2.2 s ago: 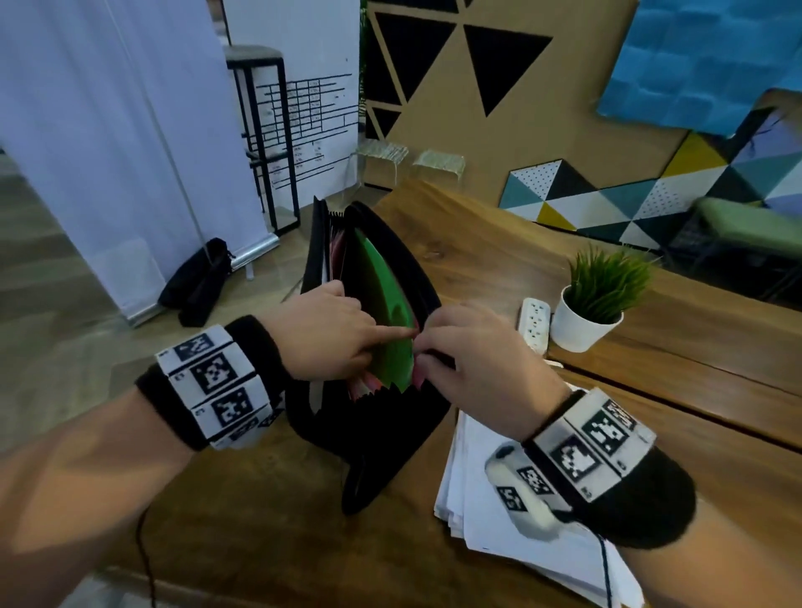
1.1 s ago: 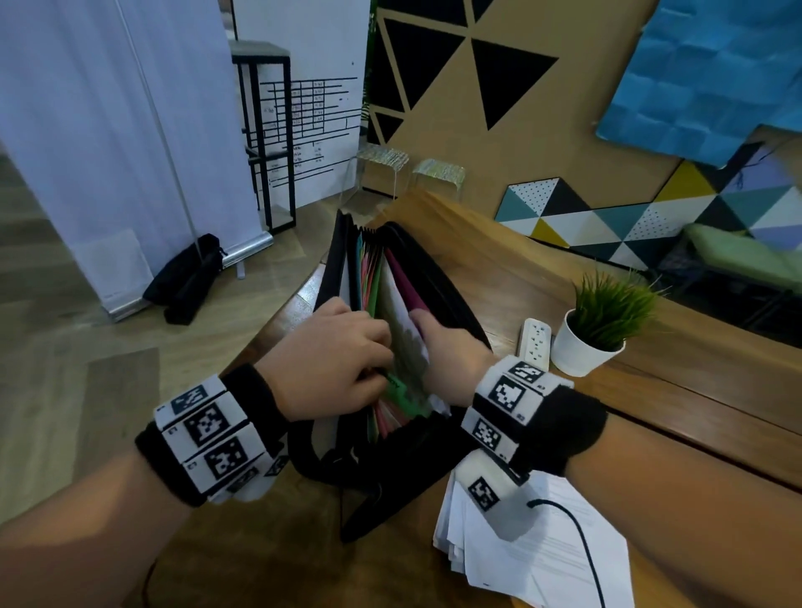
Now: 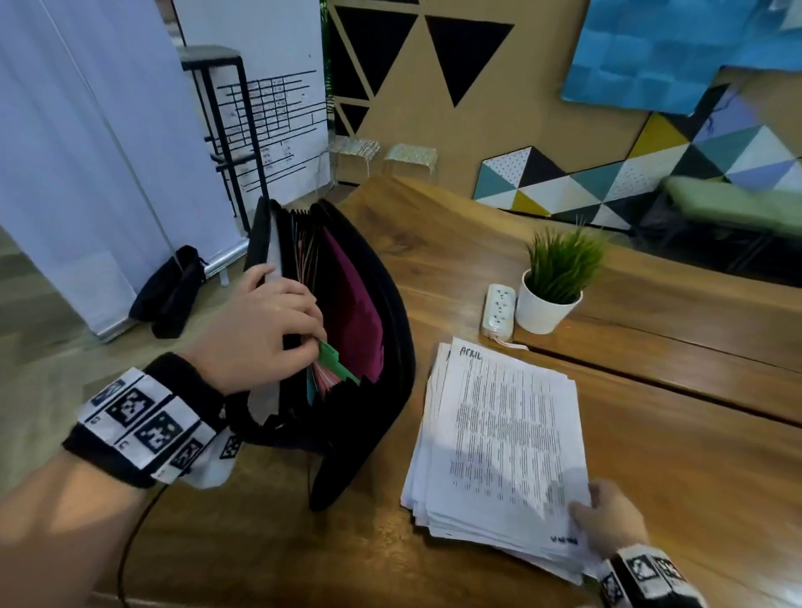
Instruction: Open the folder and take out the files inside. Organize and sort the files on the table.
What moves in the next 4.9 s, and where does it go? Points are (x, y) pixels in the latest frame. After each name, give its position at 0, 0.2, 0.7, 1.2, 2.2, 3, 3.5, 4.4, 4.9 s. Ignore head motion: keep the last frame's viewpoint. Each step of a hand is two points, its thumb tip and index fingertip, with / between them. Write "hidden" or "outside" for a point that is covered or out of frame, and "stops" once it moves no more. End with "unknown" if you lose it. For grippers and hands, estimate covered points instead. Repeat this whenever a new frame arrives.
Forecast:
black accordion folder: (332, 351) (319, 349) (326, 349) (310, 393) (297, 372) stops
stack of printed papers: (499, 454) (496, 455) (491, 453) (488, 456) (477, 453) (472, 485) (471, 506) (471, 504) (472, 489)
left hand: (319, 339)/(323, 352) (313, 340)/(315, 353) (275, 317)/(277, 262) (322, 337)/(338, 302) (429, 423)/(422, 430) (422, 408)/(425, 386) (425, 382)/(427, 369) (431, 365)/(436, 363) (432, 379)/(444, 375)
right hand: (574, 510)/(586, 493) (558, 476)/(585, 445) (521, 509)/(585, 475) (519, 495)/(586, 470) (521, 460)/(560, 446) (460, 431)/(470, 373) (484, 427)/(480, 425) (480, 429)/(477, 427) (492, 400)/(481, 397)

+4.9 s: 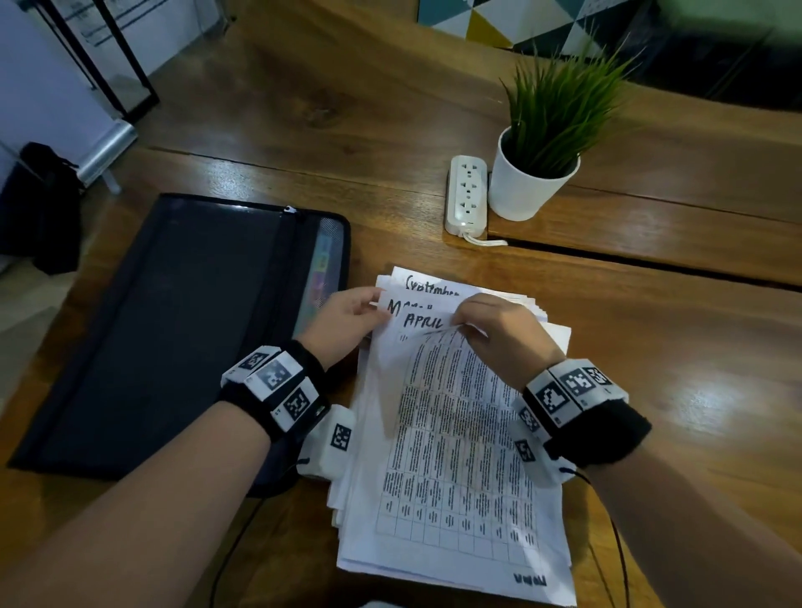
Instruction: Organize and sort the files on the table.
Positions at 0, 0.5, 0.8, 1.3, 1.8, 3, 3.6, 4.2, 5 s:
stack of printed papers: (451, 432) (458, 451) (458, 451) (459, 452) (460, 452) (465, 440) (464, 447) stops
left hand: (387, 313)/(403, 304) (387, 317)/(384, 298) (388, 326)/(385, 299) (388, 315)/(400, 316) (388, 323)/(385, 288) (412, 318)/(409, 318) (393, 315)/(385, 300) (426, 359)/(418, 353) (412, 321)/(414, 313)
right hand: (468, 328)/(454, 327) (460, 360)/(448, 355) (468, 356)/(461, 350) (464, 354)/(456, 335) (474, 359)/(468, 353) (501, 348)/(492, 338) (486, 371)/(480, 367) stops

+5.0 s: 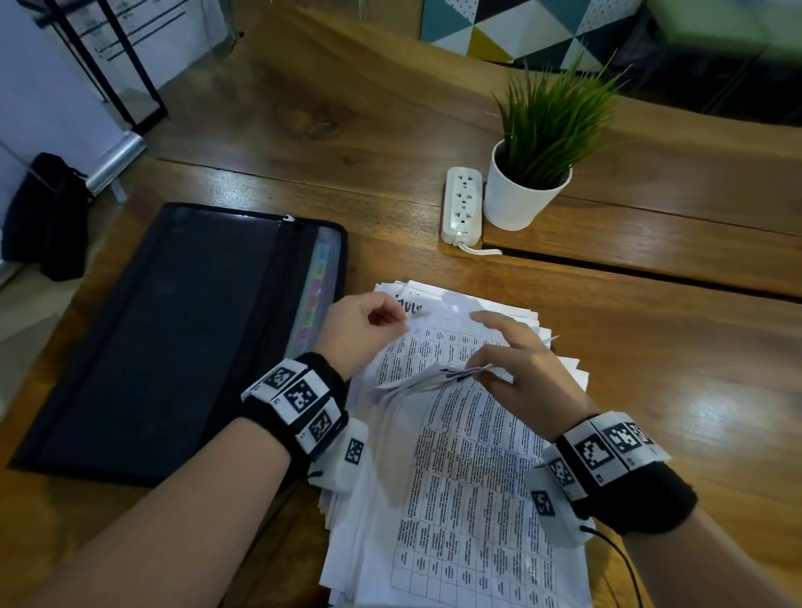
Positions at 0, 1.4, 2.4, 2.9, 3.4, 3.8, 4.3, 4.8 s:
stack of printed papers: (457, 454) (457, 452) (456, 452) (454, 449) (455, 446) (456, 442) (453, 437) (454, 452)
printed sheets labeled January: hidden hidden hidden hidden hidden hidden (447, 312) (395, 297)
left hand: (405, 327)/(407, 320) (419, 327)/(415, 352) (393, 345)/(386, 315) (390, 313)/(391, 317) (392, 317)/(390, 301) (401, 305)/(403, 307) (397, 305)/(387, 287) (354, 270)/(328, 182)
right hand: (478, 375)/(471, 373) (474, 377)/(466, 370) (485, 383)/(469, 375) (483, 380)/(468, 373) (484, 379)/(470, 369) (477, 368)/(470, 367) (475, 366)/(465, 361) (468, 362)/(460, 361)

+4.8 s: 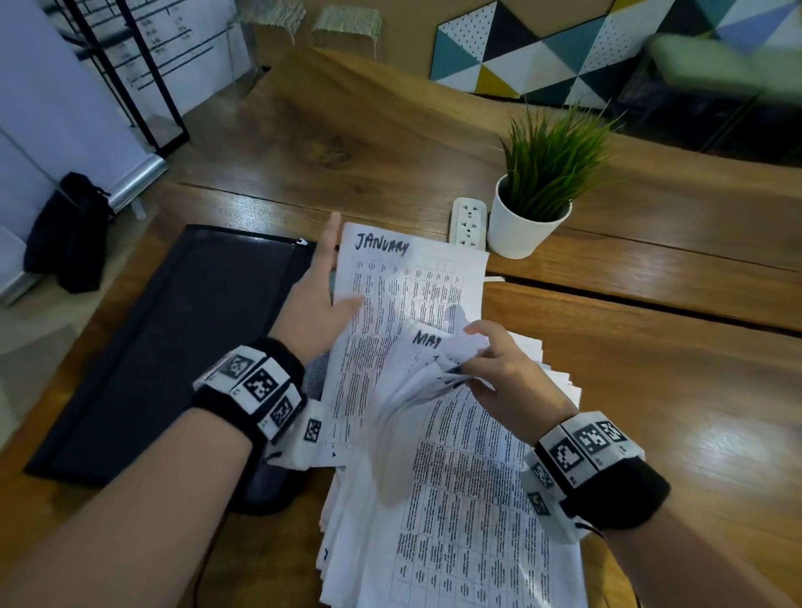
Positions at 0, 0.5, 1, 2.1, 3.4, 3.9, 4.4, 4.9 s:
stack of printed papers: (454, 474) (454, 474) (457, 481) (462, 564) (462, 461) (464, 477) (464, 474) (463, 463)
printed sheets labeled January: (401, 320) (424, 349) (422, 326) (488, 330) (484, 486) (490, 509) (485, 500) hidden
left hand: (363, 293)/(342, 212) (432, 366)/(428, 351) (377, 290)/(383, 289) (399, 237)/(379, 209) (397, 354)/(406, 361) (414, 362)/(410, 356) (404, 336)/(416, 352) (396, 349)/(392, 332)
right hand: (470, 385)/(462, 384) (482, 396)/(460, 388) (473, 386)/(459, 385) (572, 348)/(568, 310) (478, 366)/(458, 366) (470, 395)/(466, 389) (475, 392)/(466, 386) (469, 395)/(459, 388)

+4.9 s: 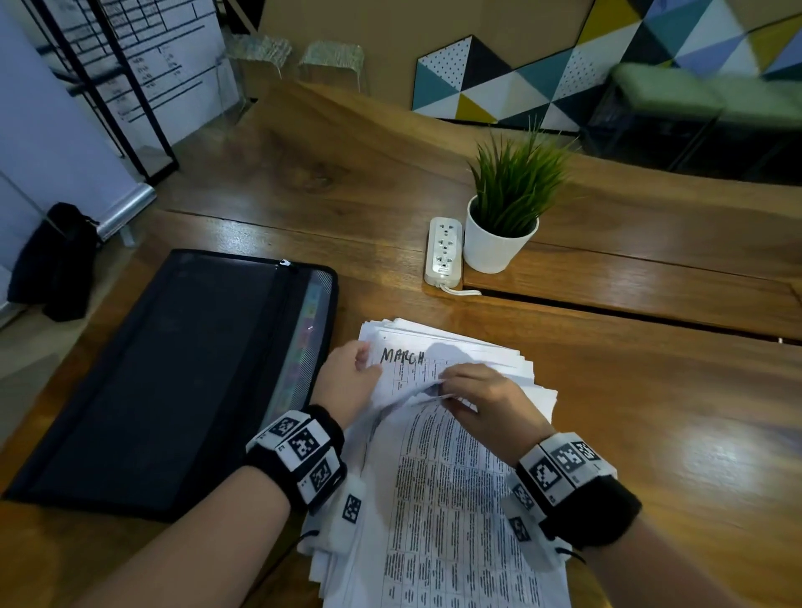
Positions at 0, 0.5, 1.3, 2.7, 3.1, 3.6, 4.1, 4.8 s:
left hand: (376, 363)/(373, 346) (387, 364)/(387, 360) (393, 362)/(399, 364) (389, 386)/(391, 388) (364, 366)/(358, 343) (395, 385)/(407, 388) (378, 365)/(378, 366) (402, 386)/(404, 358)

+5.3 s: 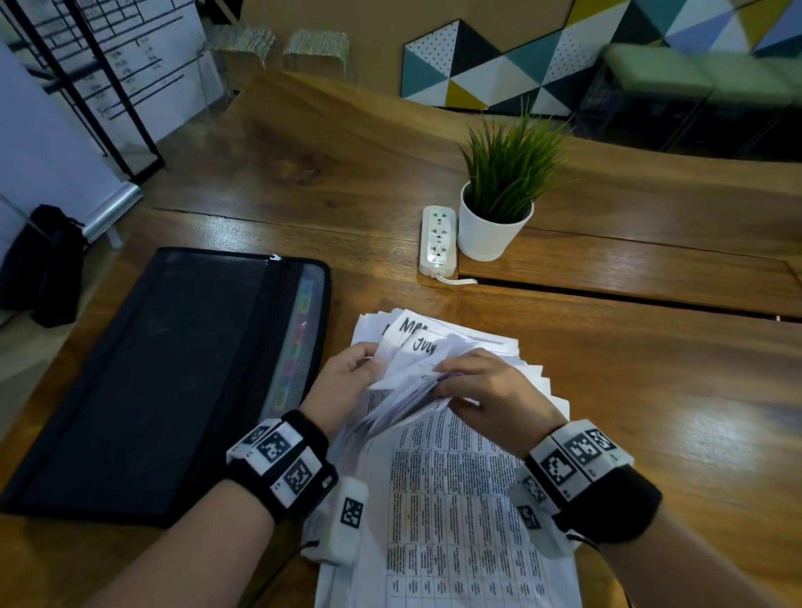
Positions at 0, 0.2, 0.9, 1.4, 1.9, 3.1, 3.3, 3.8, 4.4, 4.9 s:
left hand: (380, 362)/(398, 356) (385, 367)/(404, 358) (391, 363)/(389, 366) (377, 367)/(380, 355) (368, 362)/(377, 354) (373, 359)/(371, 353) (379, 357)/(371, 347) (396, 381)/(393, 372) (385, 364)/(388, 362) (383, 362)/(373, 334)
right hand: (453, 398)/(435, 395) (452, 390)/(437, 388) (447, 393)/(439, 386) (448, 394)/(442, 393) (452, 390)/(438, 392) (463, 396)/(446, 396) (465, 407)/(448, 399) (458, 398)/(445, 395) (446, 387)/(424, 363) (453, 405)/(436, 399)

